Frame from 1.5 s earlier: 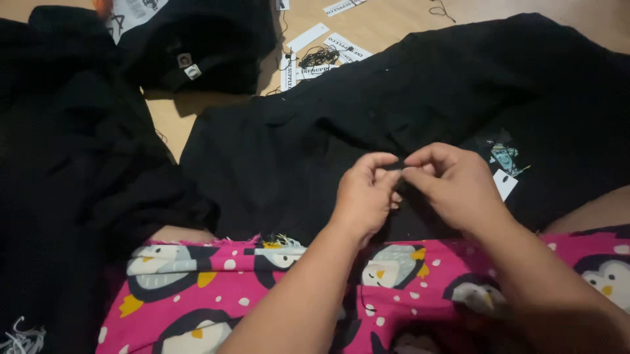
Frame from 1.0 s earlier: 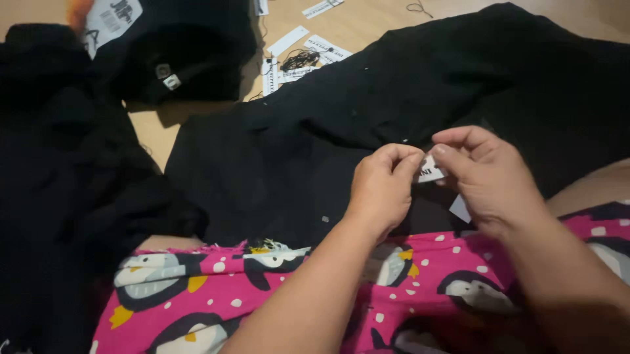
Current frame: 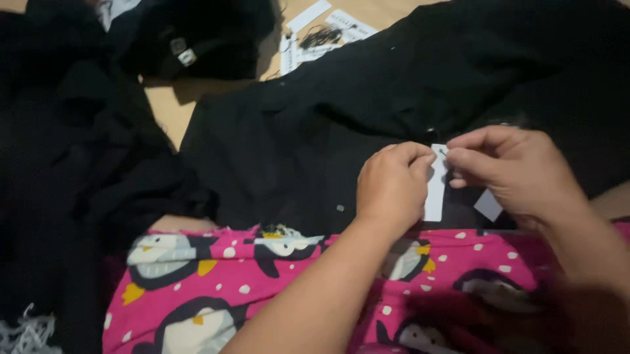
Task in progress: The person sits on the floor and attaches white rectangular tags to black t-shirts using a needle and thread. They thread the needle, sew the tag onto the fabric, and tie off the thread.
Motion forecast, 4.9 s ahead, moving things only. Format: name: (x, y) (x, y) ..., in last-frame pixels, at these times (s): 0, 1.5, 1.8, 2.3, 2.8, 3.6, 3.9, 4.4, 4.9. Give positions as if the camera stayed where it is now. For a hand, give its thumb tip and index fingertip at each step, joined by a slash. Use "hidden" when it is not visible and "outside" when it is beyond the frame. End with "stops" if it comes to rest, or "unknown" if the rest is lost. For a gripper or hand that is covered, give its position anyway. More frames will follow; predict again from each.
white rectangular tag with black string: (435, 183) (429, 165) (429, 164) (433, 196) (438, 168) (434, 194) (435, 189) (434, 164) (436, 172)
small metal pin: hidden (440, 146) (436, 138) hidden hidden hidden hidden (437, 135) (441, 126)
left hand: (428, 157)/(433, 157) (431, 146)/(434, 148) (426, 137)/(430, 138) (443, 128)/(451, 130) (436, 130)/(443, 133) (441, 137)/(444, 140) (436, 133)/(438, 138) (428, 137)/(433, 134) (434, 126)/(437, 130)
right hand: (447, 153)/(447, 151) (443, 140)/(433, 135) (441, 139)/(438, 132) (453, 133)/(452, 120) (448, 127)/(449, 119) (450, 126)/(446, 125) (444, 130)/(444, 121) (441, 133)/(447, 125) (448, 127)/(452, 118)

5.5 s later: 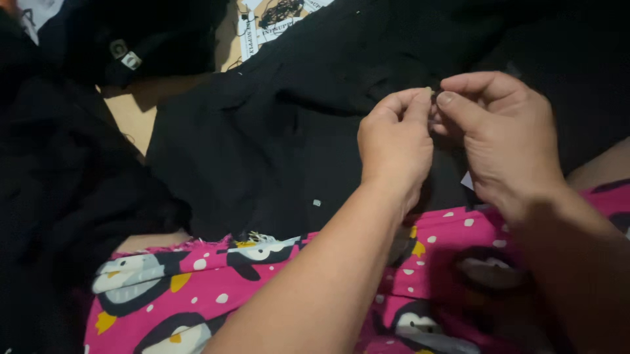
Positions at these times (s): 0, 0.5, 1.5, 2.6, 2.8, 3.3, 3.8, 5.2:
white rectangular tag with black string: hidden hidden (429, 152) (356, 120) (365, 116) (408, 111) (428, 109) (427, 112)
small metal pin: (434, 95) (465, 61) (467, 69) (398, 94) (398, 86) hidden hidden hidden
left hand: (427, 92)/(437, 98) (460, 64)/(466, 65) (465, 78)/(469, 73) (394, 95)/(405, 93) (393, 91)/(400, 91) (401, 102)/(402, 97) (397, 102)/(408, 103) (381, 60)/(384, 62)
right hand: (440, 93)/(445, 85) (500, 66)/(509, 56) (469, 72)/(475, 60) (402, 95)/(398, 87) (402, 91)/(402, 90) (405, 100)/(404, 100) (405, 112)/(403, 84) (385, 67)/(382, 59)

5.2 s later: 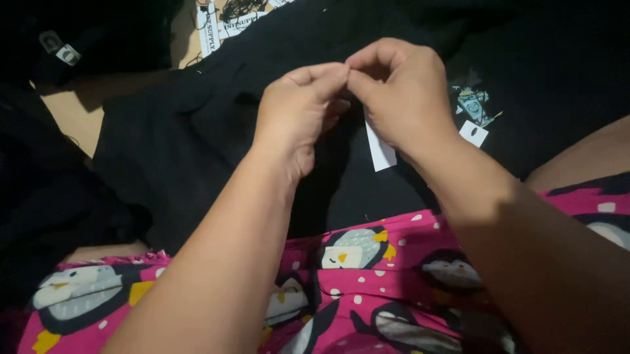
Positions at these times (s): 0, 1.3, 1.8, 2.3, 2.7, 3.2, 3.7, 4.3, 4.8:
white rectangular tag with black string: (380, 144) (376, 161) (384, 174) (390, 164) stops
white rectangular tag with black string: (470, 139) (470, 139) (470, 139) (470, 139) (430, 184) (390, 167) (405, 179) (451, 99) hidden
left hand: (346, 69)/(350, 69) (350, 90)/(353, 96) (341, 105)/(346, 110) (392, 240)/(366, 137) (390, 178)/(359, 123) (393, 126)/(391, 100) (365, 127)/(369, 128) (340, 147)/(341, 155) (320, 121)/(324, 144)
right hand: (351, 75)/(348, 66) (354, 98)/(349, 94) (356, 107)/(345, 97) (415, 134)/(422, 76) (437, 121)/(432, 109) (371, 112)/(378, 94) (387, 117)/(373, 106) (430, 61)/(433, 41) (405, 105)/(381, 85)

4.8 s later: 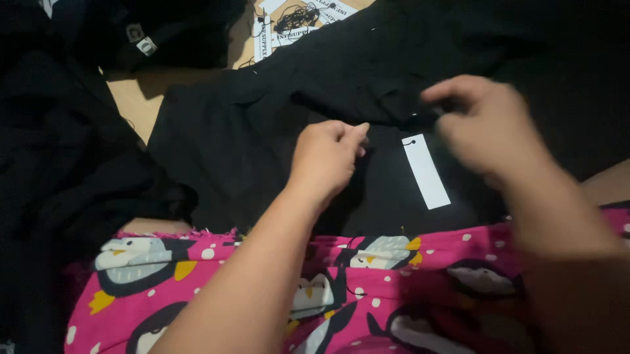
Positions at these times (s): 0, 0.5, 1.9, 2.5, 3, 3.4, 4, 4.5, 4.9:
black t-shirt with small teal print: (384, 98) (384, 98) (384, 98) (384, 98) (384, 98) (398, 95) (406, 102) (402, 103) (400, 107)
small metal pin: hidden (389, 93) hidden hidden hidden hidden hidden (402, 58) (403, 58)
left hand: (366, 127)/(366, 148) (385, 87)/(394, 102) (364, 36)/(362, 44) (357, 34)/(358, 43) (388, 19)/(389, 17) (393, 11)/(401, 36) (402, 53)/(388, 46) (402, 53)/(381, 52) (398, 54)/(376, 56)
right hand: (445, 119)/(424, 100) (401, 92)/(394, 92) (394, 35)/(391, 46) (396, 52)/(394, 59) (410, 15)/(402, 22) (415, 41)/(407, 44) (420, 59)/(412, 63) (412, 61)/(405, 59) (412, 62)/(402, 59)

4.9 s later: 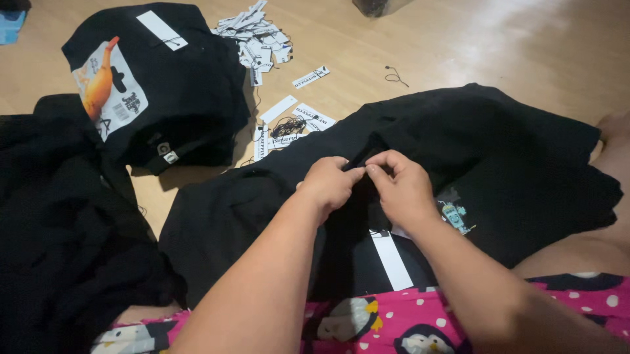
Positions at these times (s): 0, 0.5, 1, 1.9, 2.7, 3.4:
small metal pin: (366, 167) (370, 171) (373, 171) (379, 174) (380, 175) (373, 174)
left hand: (360, 168)/(346, 164) (358, 171)/(351, 160) (363, 172)/(352, 160) (363, 169)/(361, 167) (372, 176)/(369, 119) (368, 173)/(338, 134)
right hand: (374, 169)/(366, 167) (378, 176)/(370, 173) (379, 177)/(373, 172) (387, 179)/(381, 174) (384, 182)/(379, 174) (376, 175)/(371, 172)

